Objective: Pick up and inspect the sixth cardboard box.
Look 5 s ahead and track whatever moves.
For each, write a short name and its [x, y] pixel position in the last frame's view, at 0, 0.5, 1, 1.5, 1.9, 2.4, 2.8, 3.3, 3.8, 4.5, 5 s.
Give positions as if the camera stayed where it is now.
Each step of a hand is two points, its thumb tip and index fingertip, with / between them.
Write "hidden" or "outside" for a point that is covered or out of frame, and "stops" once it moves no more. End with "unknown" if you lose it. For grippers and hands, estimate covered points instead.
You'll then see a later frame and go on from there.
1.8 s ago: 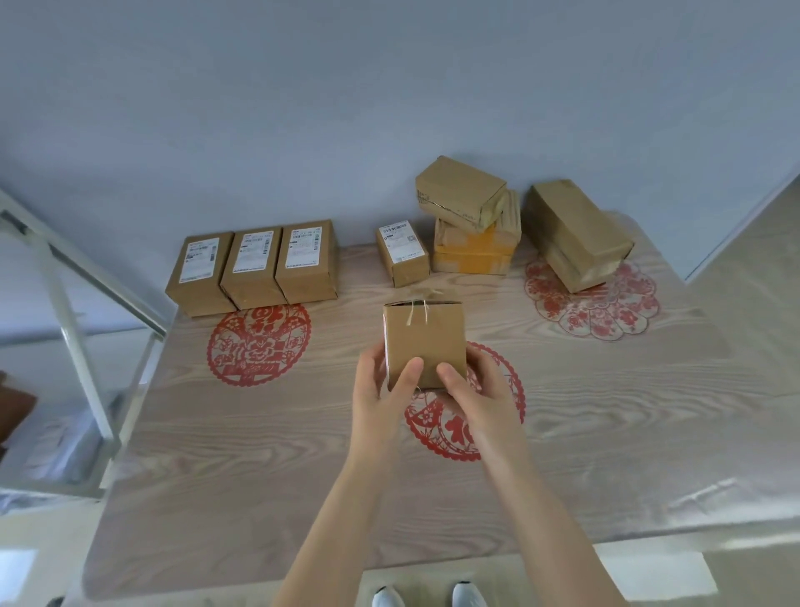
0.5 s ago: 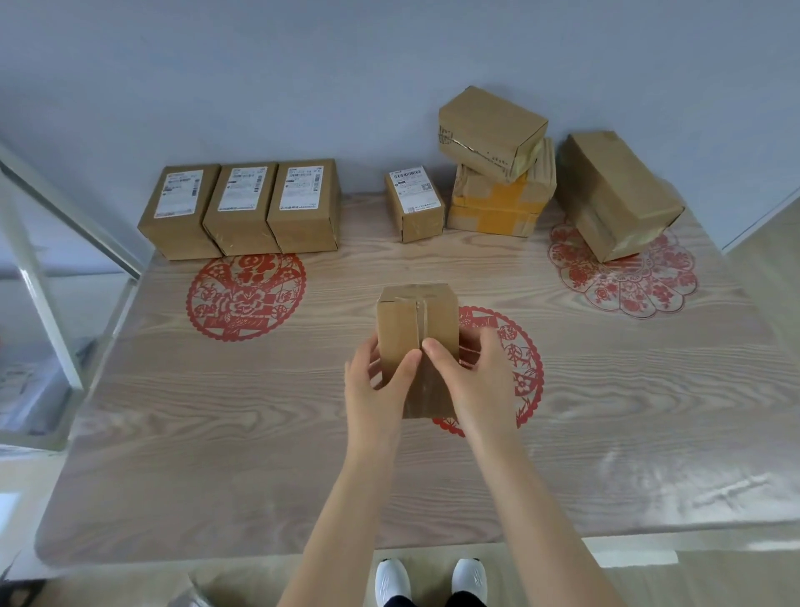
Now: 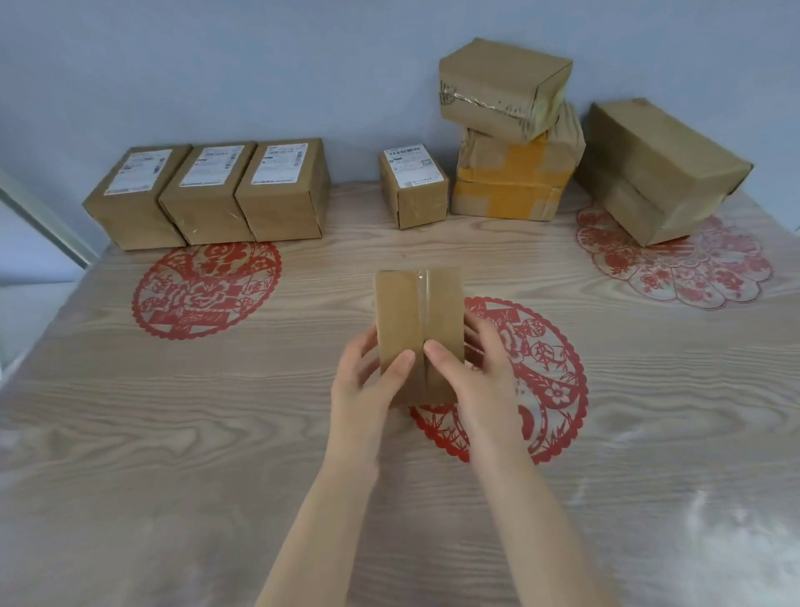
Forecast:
small cardboard box with red-logo barcode label: [420, 335] [416, 315] [414, 312] [409, 308] [410, 320] [416, 330] [423, 324] [402, 310] [416, 336] [416, 333] [422, 315]
left hand: [416, 357]/[392, 319] [414, 347]/[388, 297] [413, 347]/[390, 297] [408, 344]/[397, 300] [415, 342]/[402, 310] [415, 338]/[393, 300] [419, 351]/[389, 298] [413, 339]/[385, 310] [414, 353]/[387, 316] [421, 351]/[388, 303] [420, 349]/[388, 293]
right hand: [425, 346]/[451, 304] [414, 348]/[437, 292] [417, 353]/[433, 295] [413, 357]/[424, 302] [420, 357]/[441, 294] [420, 350]/[431, 306] [430, 345]/[439, 303] [416, 361]/[439, 296] [425, 346]/[435, 319] [432, 344]/[447, 308] [432, 337]/[443, 299]

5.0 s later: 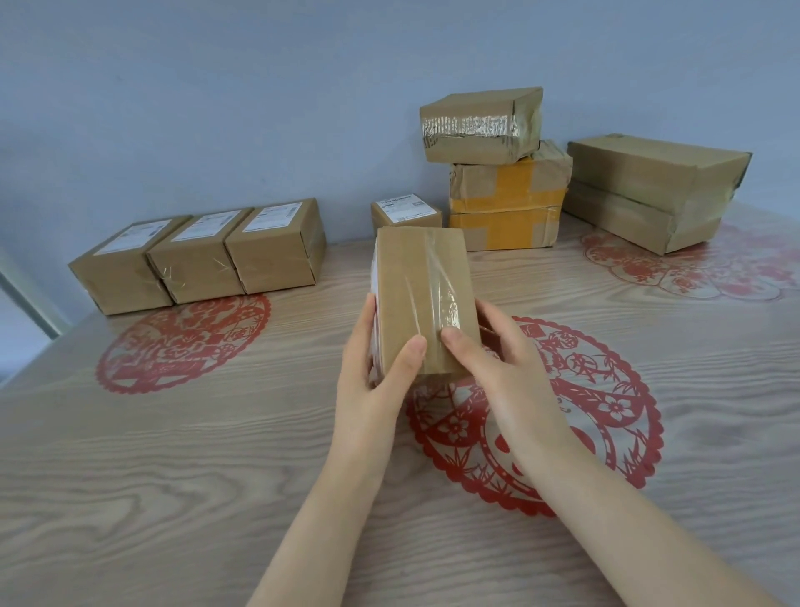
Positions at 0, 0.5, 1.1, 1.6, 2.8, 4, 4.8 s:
small cardboard box with red-logo barcode label: [424, 304] [417, 307] [419, 321] [428, 315] [405, 310] [408, 303] [415, 308]
left hand: [426, 340]/[382, 291] [379, 306]/[373, 291] [394, 330]/[366, 283] [396, 334]/[375, 297] [407, 326]/[352, 281] [407, 333]/[359, 289] [401, 332]/[359, 298]
right hand: [439, 327]/[448, 284] [442, 324]/[451, 276] [450, 326]/[449, 320] [441, 335]/[453, 315] [447, 326]/[449, 310] [439, 328]/[442, 289] [443, 324]/[445, 282]

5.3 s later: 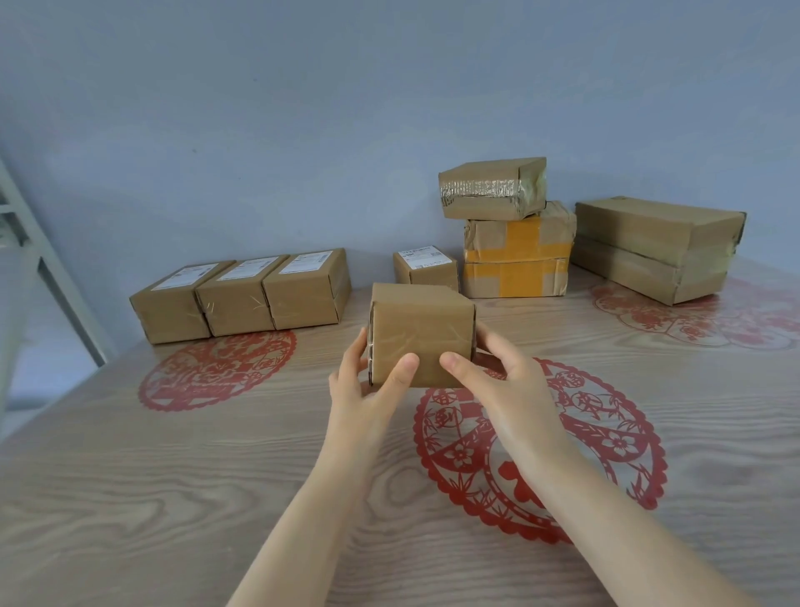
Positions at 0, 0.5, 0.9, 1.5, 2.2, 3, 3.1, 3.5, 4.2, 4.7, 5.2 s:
small cardboard box with red-logo barcode label: [421, 334] [422, 325] [426, 345] [441, 348] [434, 336] [417, 341] [427, 343] [427, 340] [398, 341] [420, 356] [438, 354]
left hand: [422, 350]/[375, 324] [434, 361]/[373, 323] [436, 372]/[405, 356] [433, 366]/[393, 338] [435, 369]/[388, 315] [405, 345]/[384, 317] [422, 346]/[382, 312] [431, 354]/[396, 322] [397, 359]/[392, 347] [407, 359]/[387, 345] [414, 361]/[401, 355]
right hand: [442, 354]/[451, 314] [444, 351]/[450, 312] [438, 350]/[459, 316] [458, 339]/[476, 300] [449, 349]/[458, 312] [438, 355]/[454, 306] [452, 343]/[456, 313] [451, 346]/[464, 310] [420, 376]/[444, 306] [447, 341]/[460, 316] [461, 330]/[469, 300]

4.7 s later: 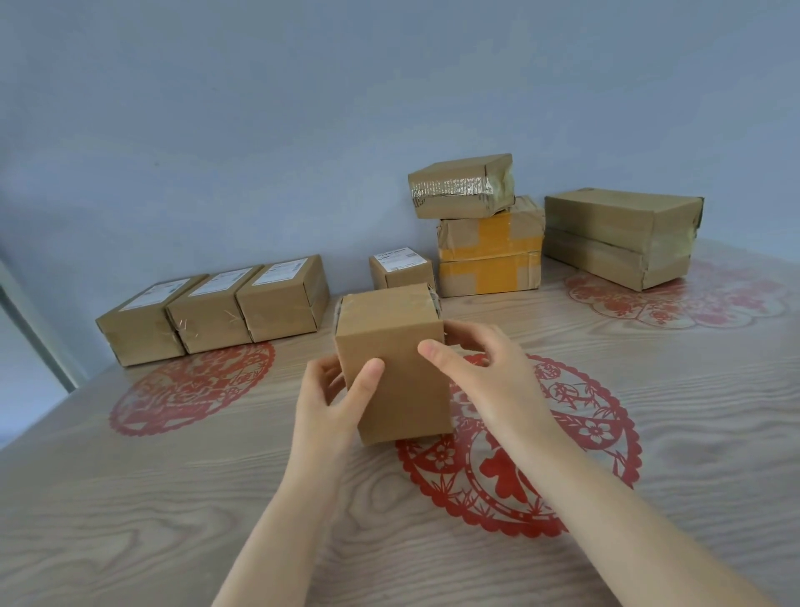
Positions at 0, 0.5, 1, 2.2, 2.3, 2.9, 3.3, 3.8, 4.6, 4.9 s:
small cardboard box with red-logo barcode label: [394, 360] [412, 356] [403, 343] [379, 325] [388, 337] [410, 365] [402, 364] [382, 332] [426, 126] [368, 163]
left hand: [378, 364]/[361, 351] [386, 366]/[376, 360] [395, 360]/[367, 336] [382, 359]/[369, 343] [381, 358]/[361, 348] [399, 377]/[375, 352] [397, 374]/[364, 335] [383, 339]/[356, 347] [443, 75]/[387, 127] [359, 129]/[344, 149]
right hand: [419, 343]/[432, 317] [431, 331]/[439, 300] [419, 348]/[433, 298] [426, 343]/[428, 302] [435, 337]/[422, 313] [441, 332]/[446, 338] [431, 345]/[443, 333] [402, 334]/[411, 344] [449, 72]/[464, 150] [387, 119]/[411, 184]

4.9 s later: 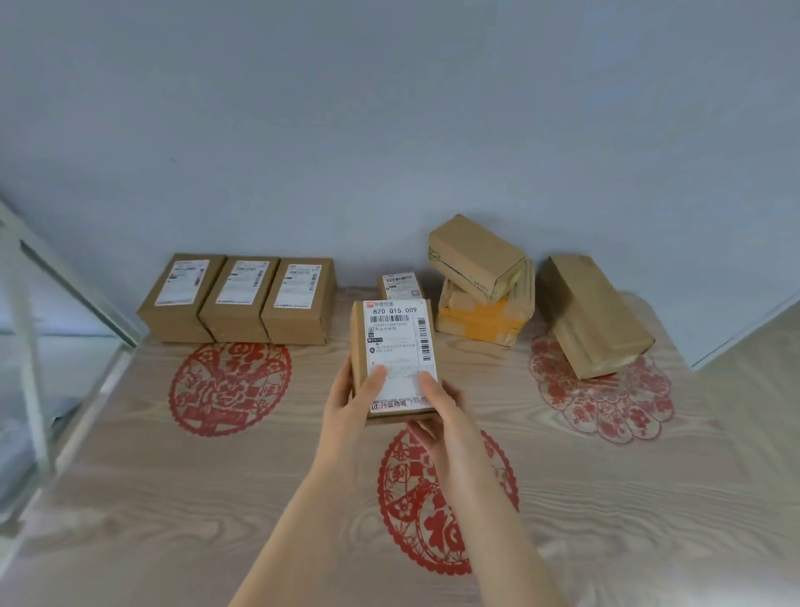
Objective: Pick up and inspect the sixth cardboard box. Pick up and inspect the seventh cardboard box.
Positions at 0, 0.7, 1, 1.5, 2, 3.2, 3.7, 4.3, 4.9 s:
small cardboard box with red-logo barcode label: [395, 358] [359, 313] [353, 310] [358, 307] [355, 299] stops
small cardboard box with QR-code label: [400, 287] [400, 287] [400, 287] [400, 287] [400, 287] [402, 299] [408, 308] [395, 330] [350, 406]
left hand: [394, 372]/[378, 346] [324, 320]/[325, 318] [316, 300]/[320, 317] [316, 290]/[329, 314] [320, 278]/[328, 300] [377, 290]/[385, 311] [388, 293]/[390, 305] [384, 344]/[370, 327] [317, 446]/[306, 413]
right hand: [415, 379]/[423, 376] [362, 302]/[372, 317] [358, 299]/[369, 315] [365, 298]/[365, 309] [367, 287]/[355, 291] [421, 284]/[424, 300] [425, 295]/[429, 302] [398, 343]/[420, 326] [337, 459]/[375, 416]

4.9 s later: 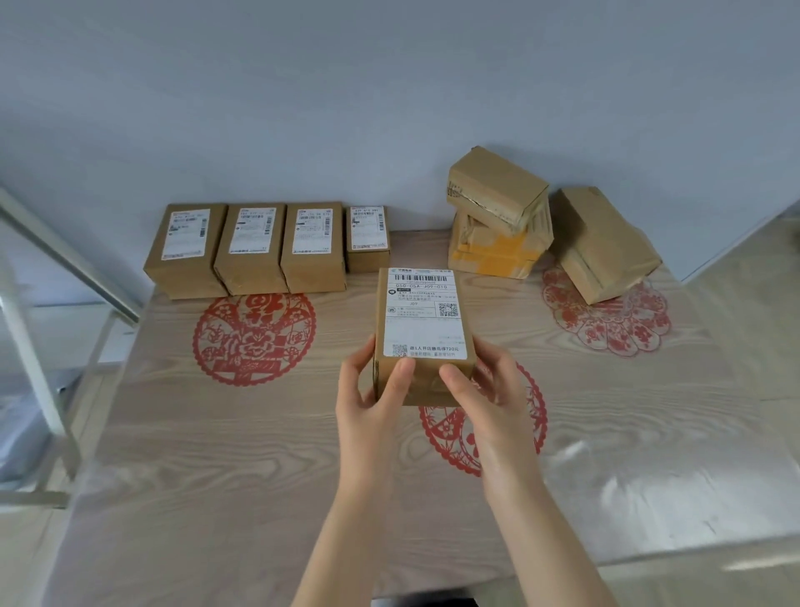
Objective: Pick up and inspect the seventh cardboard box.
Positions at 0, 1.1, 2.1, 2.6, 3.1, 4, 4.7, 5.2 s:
small cardboard box with QR-code label: [424, 332] [526, 376] [471, 364] [475, 382] [469, 387] [471, 380] [468, 369] [473, 370]
left hand: [409, 367]/[387, 340] [529, 396]/[498, 362] [464, 387]/[447, 358] [481, 411]/[455, 369] [466, 401]/[445, 367] [466, 401]/[455, 376] [468, 403]/[452, 363] [485, 400]/[458, 366]
right hand: [440, 373]/[459, 334] [560, 404]/[583, 358] [476, 405]/[493, 362] [489, 417]/[500, 379] [485, 408]/[504, 382] [487, 415]/[509, 373] [479, 423]/[503, 376] [484, 396]/[502, 363]

